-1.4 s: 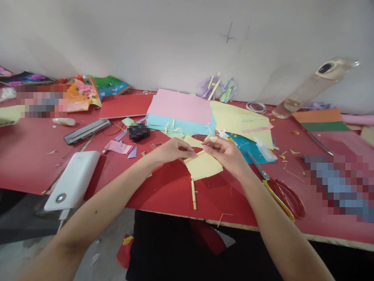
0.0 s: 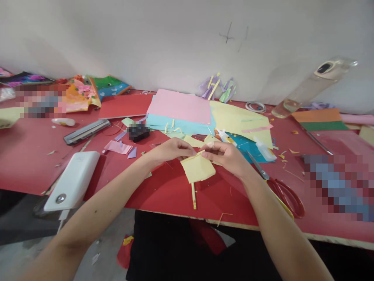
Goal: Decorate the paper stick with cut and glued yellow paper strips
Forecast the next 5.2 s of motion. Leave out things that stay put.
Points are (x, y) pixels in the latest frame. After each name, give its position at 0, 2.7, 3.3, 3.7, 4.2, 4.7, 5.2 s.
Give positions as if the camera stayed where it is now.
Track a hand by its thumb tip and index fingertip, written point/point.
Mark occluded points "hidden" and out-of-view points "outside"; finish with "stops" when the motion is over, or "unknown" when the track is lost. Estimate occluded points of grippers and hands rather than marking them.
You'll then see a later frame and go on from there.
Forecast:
yellow paper sheet: (199, 168) (210, 142) (220, 151) (226, 159) (228, 154) (219, 161) (217, 169)
scissors with yellow and red handles: (270, 183) hidden (252, 182) (249, 179) (243, 174) (251, 173) (264, 178)
left hand: (198, 154)/(194, 160) (198, 143)/(197, 143) (202, 154)/(205, 147) (204, 162)/(204, 153) (205, 156)/(205, 153) (205, 157)/(206, 156) (205, 163)/(205, 163)

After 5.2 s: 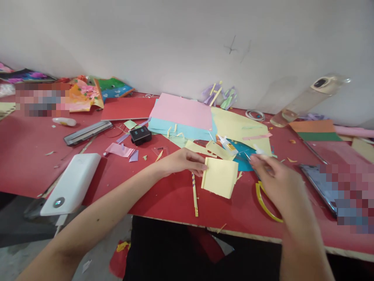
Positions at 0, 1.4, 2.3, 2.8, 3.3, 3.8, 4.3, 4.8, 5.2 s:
yellow paper sheet: (220, 176) (212, 169) (210, 171) (211, 175) (210, 184) (209, 185) (210, 165) (211, 148) (214, 145)
small glue bottle with yellow label: (226, 144) (234, 153) (231, 148) stops
left hand: (208, 170)/(208, 170) (205, 161)/(206, 160) (205, 162)/(205, 161) (206, 165)/(207, 164) (208, 173)/(206, 172) (207, 175)/(205, 174) (205, 157)/(203, 157) (202, 148)/(197, 149) (205, 148)/(201, 149)
right hand: (252, 160)/(251, 160) (229, 155)/(233, 153) (232, 147)/(238, 139) (227, 148)/(211, 156) (209, 161)/(206, 162) (207, 163)/(205, 166) (212, 159)/(208, 156) (203, 164)/(206, 148) (210, 158)/(209, 155)

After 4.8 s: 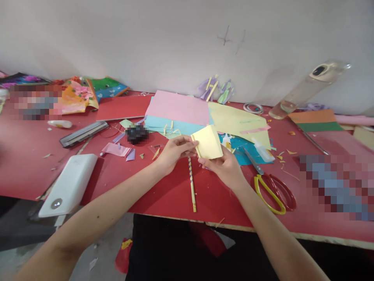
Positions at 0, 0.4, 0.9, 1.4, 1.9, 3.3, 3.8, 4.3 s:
yellow paper sheet: (207, 143) (210, 140) (210, 139) (209, 142) (208, 137) (192, 130) (198, 128) (206, 131)
scissors with yellow and red handles: (262, 176) (262, 176) (262, 176) (262, 176) (262, 176) hidden (292, 186) (229, 216)
right hand: (199, 159)/(203, 143) (206, 153)/(206, 151) (208, 153)/(207, 151) (207, 151)/(207, 151) (209, 149)/(208, 151) unknown

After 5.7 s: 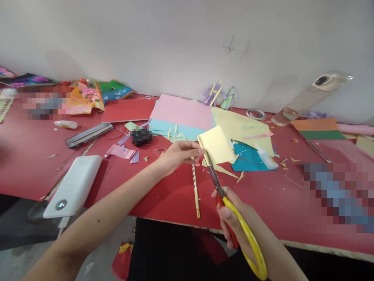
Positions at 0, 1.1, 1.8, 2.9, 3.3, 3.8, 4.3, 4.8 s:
scissors with yellow and red handles: (223, 199) (223, 198) (222, 197) (221, 195) (219, 194) (219, 191) (219, 189) (217, 187)
left hand: (205, 151)/(201, 154) (204, 151)/(201, 154) (205, 152)/(200, 150) (204, 151)/(200, 149) (205, 154)/(201, 150) (205, 154)/(205, 136) stops
right hand: (214, 200)/(213, 199) (215, 197)/(216, 201) (214, 197)/(214, 199) (209, 193)/(214, 197) (207, 194)/(214, 194) (208, 190)/(213, 193) (208, 192)/(211, 192) (207, 190)/(210, 188)

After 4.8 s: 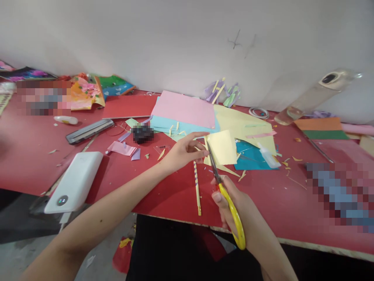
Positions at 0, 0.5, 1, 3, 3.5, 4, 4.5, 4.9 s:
yellow paper sheet: (222, 148) (223, 148) (224, 149) (256, 174) stops
scissors with yellow and red handles: (220, 185) (219, 182) (218, 180) (287, 181) (271, 182) stops
short rolled yellow paper tube: hidden hidden hidden (209, 156) (211, 158) (203, 144) (208, 148) (211, 145)
left hand: (209, 153)/(210, 135) (210, 154)/(210, 135) (212, 156)/(212, 137) (210, 160)/(215, 139) (213, 162)/(213, 147) (204, 144)/(202, 141) (205, 147)/(204, 147) (185, 128)/(185, 129)
right hand: (210, 188)/(212, 186) (209, 181)/(210, 184) (209, 180)/(209, 183) (272, 182)/(280, 181) (245, 171)/(243, 167) (215, 151)/(211, 149) (215, 152)/(213, 151) (217, 148)/(216, 150)

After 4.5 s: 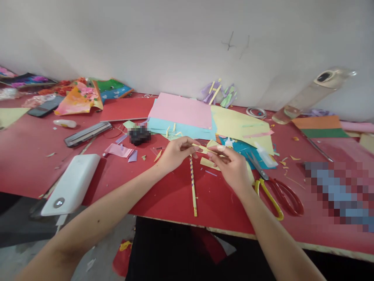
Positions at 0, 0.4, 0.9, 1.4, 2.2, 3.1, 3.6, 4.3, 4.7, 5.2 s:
short rolled yellow paper tube: (203, 148) (206, 146) (208, 145) (211, 144) (209, 145) (206, 148) (206, 150) stops
small bent yellow paper strip: (171, 130) (173, 130) (174, 131) (176, 133) (181, 132) (185, 136) (190, 141) (195, 141) (196, 142) (200, 145)
left hand: (200, 148)/(199, 148) (181, 129)/(180, 130) (179, 138)/(177, 131) (171, 127)/(175, 127) (179, 129)/(184, 127) (181, 134)/(187, 131) (186, 138)/(192, 136) (191, 143)/(195, 135) (193, 144)/(195, 139) (198, 148)/(197, 143)
right hand: (210, 152)/(208, 152) (212, 149)/(212, 151) (214, 149)/(211, 149) (217, 146)/(215, 149) (216, 146)/(216, 153) (213, 149)/(212, 152) (210, 150)/(213, 162) (211, 148)/(215, 162) (205, 152)/(206, 151) (206, 152)/(205, 153)

